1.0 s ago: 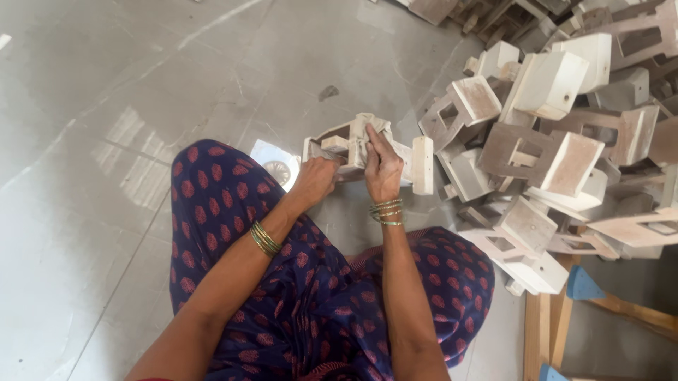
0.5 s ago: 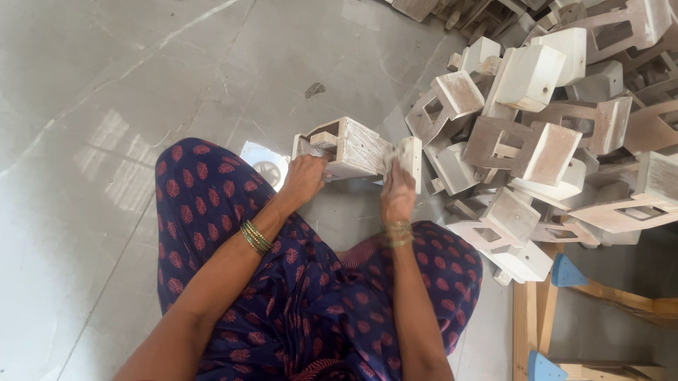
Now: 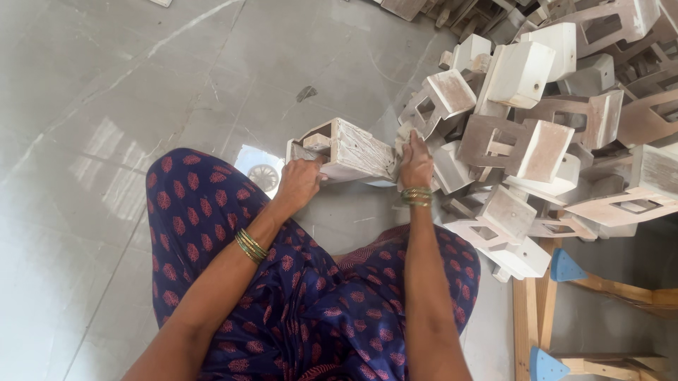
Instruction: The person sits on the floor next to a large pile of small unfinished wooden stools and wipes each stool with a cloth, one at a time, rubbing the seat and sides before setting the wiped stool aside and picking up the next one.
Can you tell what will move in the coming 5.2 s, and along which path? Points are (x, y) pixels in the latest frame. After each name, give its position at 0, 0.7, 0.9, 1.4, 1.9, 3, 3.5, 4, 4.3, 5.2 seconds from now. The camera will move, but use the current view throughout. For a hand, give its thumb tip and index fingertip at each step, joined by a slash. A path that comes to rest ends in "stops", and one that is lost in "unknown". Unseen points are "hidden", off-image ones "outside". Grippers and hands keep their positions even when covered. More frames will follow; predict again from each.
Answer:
small unfinished wooden stool with white block: (350, 155) (351, 157) (340, 165) (333, 166) (347, 172) (343, 153) (341, 149) (343, 152) (357, 159) (356, 161)
beige wiping cloth: (406, 144) (423, 196) (415, 189) (398, 192) (411, 197) (425, 164) (370, 142) (374, 125) (312, 132) (312, 135)
left hand: (324, 176)/(322, 166) (331, 160)/(325, 161) (316, 143)/(318, 155) (316, 152)/(294, 157) (320, 153)/(305, 171) (309, 134)/(300, 130) (308, 135)/(307, 128) (301, 122)/(321, 128) (279, 119)/(320, 124) (295, 119)/(321, 129)
right hand: (405, 140)/(413, 124) (433, 197)/(435, 190) (431, 191)/(438, 180) (402, 179)/(399, 176) (417, 179)/(410, 180) (435, 166)/(437, 157) (374, 174)/(369, 142) (384, 147)/(382, 131) (310, 166)/(309, 136) (328, 179)/(314, 156)

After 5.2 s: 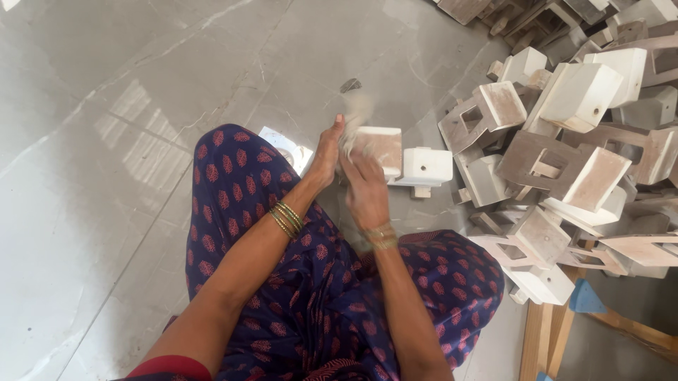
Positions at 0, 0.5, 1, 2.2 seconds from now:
small unfinished wooden stool with white block: (392, 161) (380, 164) (387, 161) (376, 159)
beige wiping cloth: (354, 129) (390, 140) (412, 150) (421, 204)
left hand: (340, 111)/(361, 124) (358, 122)/(342, 130) (395, 186)/(385, 125) (366, 178)/(380, 120)
right hand: (362, 175)/(353, 150) (417, 160)/(419, 150) (410, 170)/(411, 147) (433, 177)/(435, 169)

